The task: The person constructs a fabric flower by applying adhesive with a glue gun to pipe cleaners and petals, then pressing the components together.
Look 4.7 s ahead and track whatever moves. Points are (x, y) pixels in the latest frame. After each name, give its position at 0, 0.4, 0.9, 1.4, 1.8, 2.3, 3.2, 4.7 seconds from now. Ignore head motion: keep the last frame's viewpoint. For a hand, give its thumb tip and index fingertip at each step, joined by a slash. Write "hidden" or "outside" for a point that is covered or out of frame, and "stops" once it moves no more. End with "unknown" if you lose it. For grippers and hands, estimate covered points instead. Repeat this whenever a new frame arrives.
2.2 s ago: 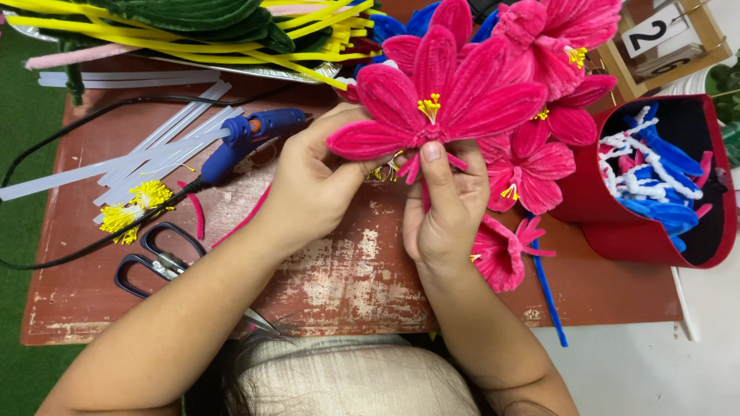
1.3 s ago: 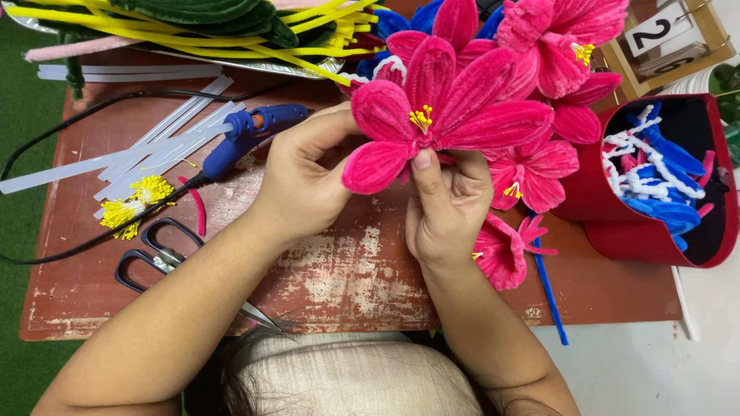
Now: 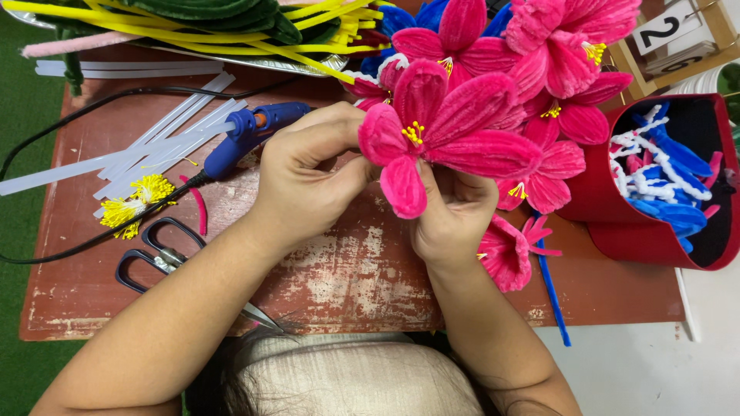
pink pipe-cleaner flower with yellow stamens: (430, 133) (428, 130) (442, 151) (455, 188) (450, 208) (447, 204) (431, 190) (428, 177)
left hand: (383, 151)/(395, 141) (381, 150)/(393, 140) (394, 166)/(399, 154) (400, 185)/(413, 165) (396, 181)/(409, 168) (397, 179)/(408, 170) (380, 165)/(379, 180) (364, 167)/(386, 179)
right hand: (415, 164)/(436, 150) (422, 168)/(443, 147) (428, 178)/(454, 169) (430, 179)/(449, 165) (430, 190)/(439, 179) (430, 187)/(438, 161) (473, 168)/(454, 159) (398, 186)/(427, 167)

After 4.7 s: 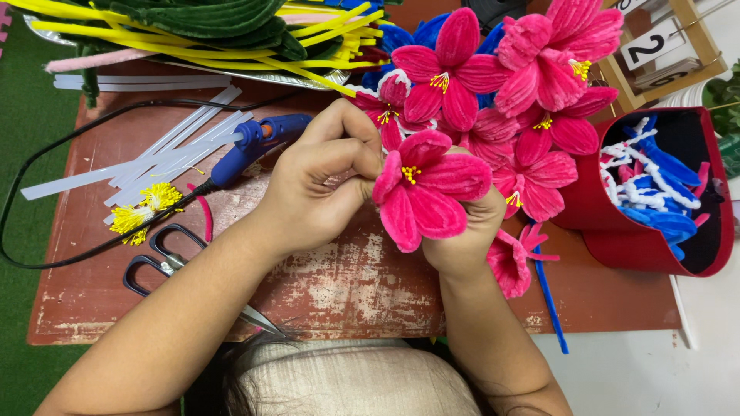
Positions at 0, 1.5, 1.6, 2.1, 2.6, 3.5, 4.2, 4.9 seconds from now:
left hand: (365, 176)/(386, 187) (367, 181)/(381, 188) (373, 179)/(382, 188) (379, 176)/(382, 187) (382, 180)/(383, 189) (368, 174)/(371, 184) (376, 175)/(374, 184) (376, 174)/(374, 180)
right hand: (398, 194)/(425, 176) (402, 197)/(431, 177) (403, 197)/(432, 178) (409, 193)/(436, 176) (439, 183)/(442, 167) (398, 196)/(418, 190) (399, 199)/(420, 185) (402, 193)/(422, 178)

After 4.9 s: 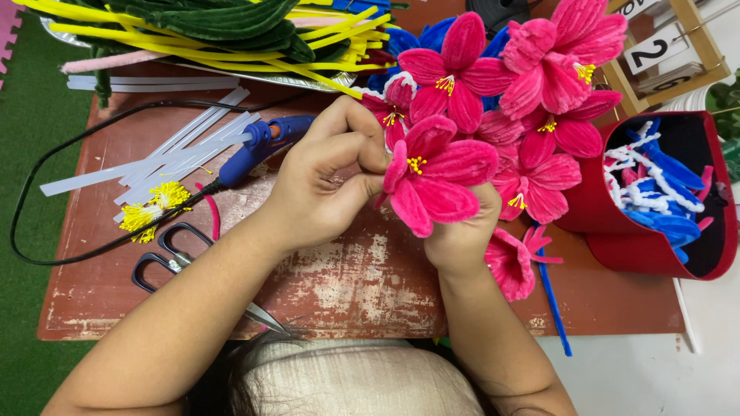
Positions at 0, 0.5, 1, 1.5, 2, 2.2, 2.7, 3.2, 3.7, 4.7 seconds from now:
pink pipe-cleaner flower with yellow stamens: (432, 172) (432, 170) (431, 172) (430, 169) (431, 173) (433, 180) (436, 189) (433, 182) (431, 181) (436, 190)
right hand: (407, 193)/(426, 178) (408, 190)/(424, 185) (405, 194)/(426, 182) (404, 193)/(423, 186) (405, 198)/(431, 177) (408, 194)/(432, 182) (440, 188)/(446, 169) (405, 194)/(429, 175) (402, 194)/(429, 173) (418, 193)/(438, 174)

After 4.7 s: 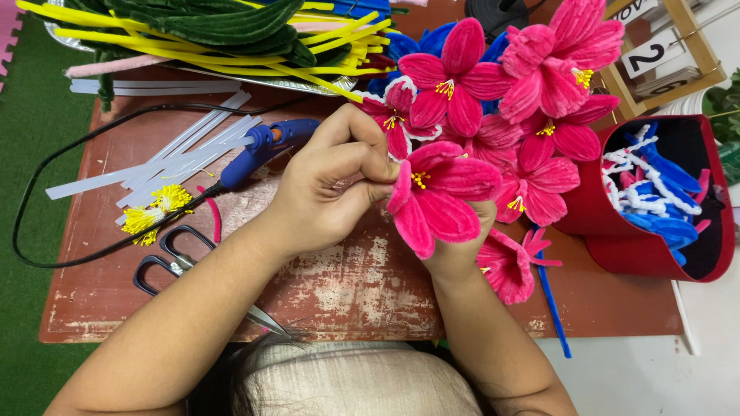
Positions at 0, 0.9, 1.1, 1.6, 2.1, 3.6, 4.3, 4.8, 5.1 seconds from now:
pink pipe-cleaner flower with yellow stamens: (436, 193) (433, 185) (430, 182) (431, 184) (431, 183) stops
right hand: (418, 197)/(438, 178) (408, 191)/(434, 168) (402, 194)/(432, 173) (404, 194)/(429, 177) (399, 195)/(428, 173) (400, 197)/(424, 188) stops

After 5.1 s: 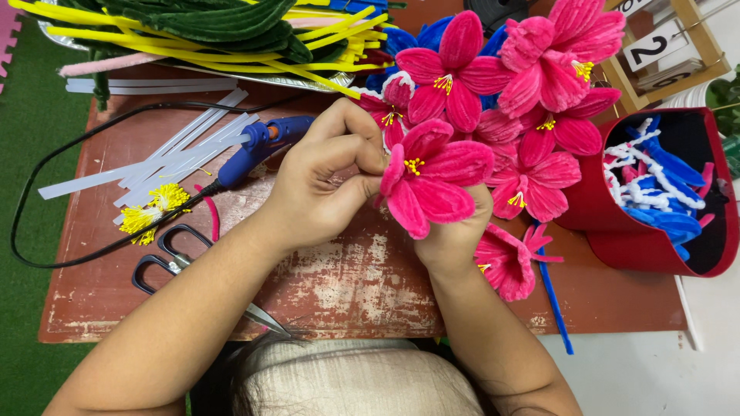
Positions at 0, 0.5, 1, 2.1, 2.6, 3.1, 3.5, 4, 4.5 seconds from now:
right hand: (399, 191)/(423, 182) (398, 188)/(419, 186) (401, 188)/(419, 186) (403, 188)/(417, 187) (407, 185)/(420, 187) (401, 187)/(420, 182) (401, 187)/(422, 181) (401, 185)/(422, 176) (407, 188)/(434, 169)

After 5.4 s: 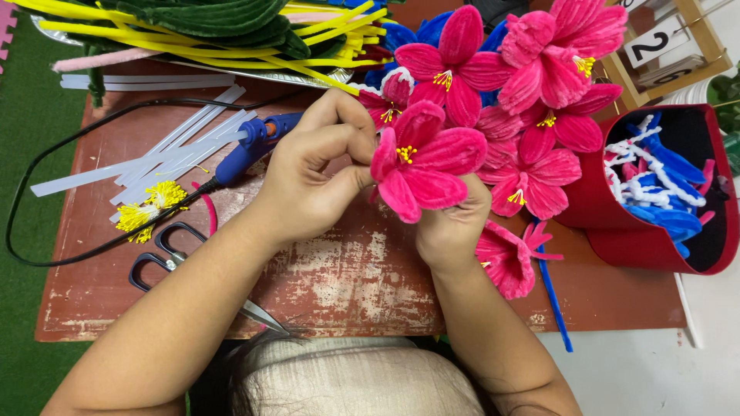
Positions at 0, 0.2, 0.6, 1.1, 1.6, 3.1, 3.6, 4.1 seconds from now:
pink pipe-cleaner flower with yellow stamens: (422, 158) (419, 154) (430, 191) (434, 189) (433, 186) (429, 181) (421, 166) (425, 185)
right hand: (404, 184)/(414, 179) (401, 183)/(413, 174) (400, 194)/(428, 164) (422, 192)/(440, 173) (402, 193)/(426, 174) (401, 190)/(425, 179) (407, 187)/(413, 183) (427, 183)/(432, 168)

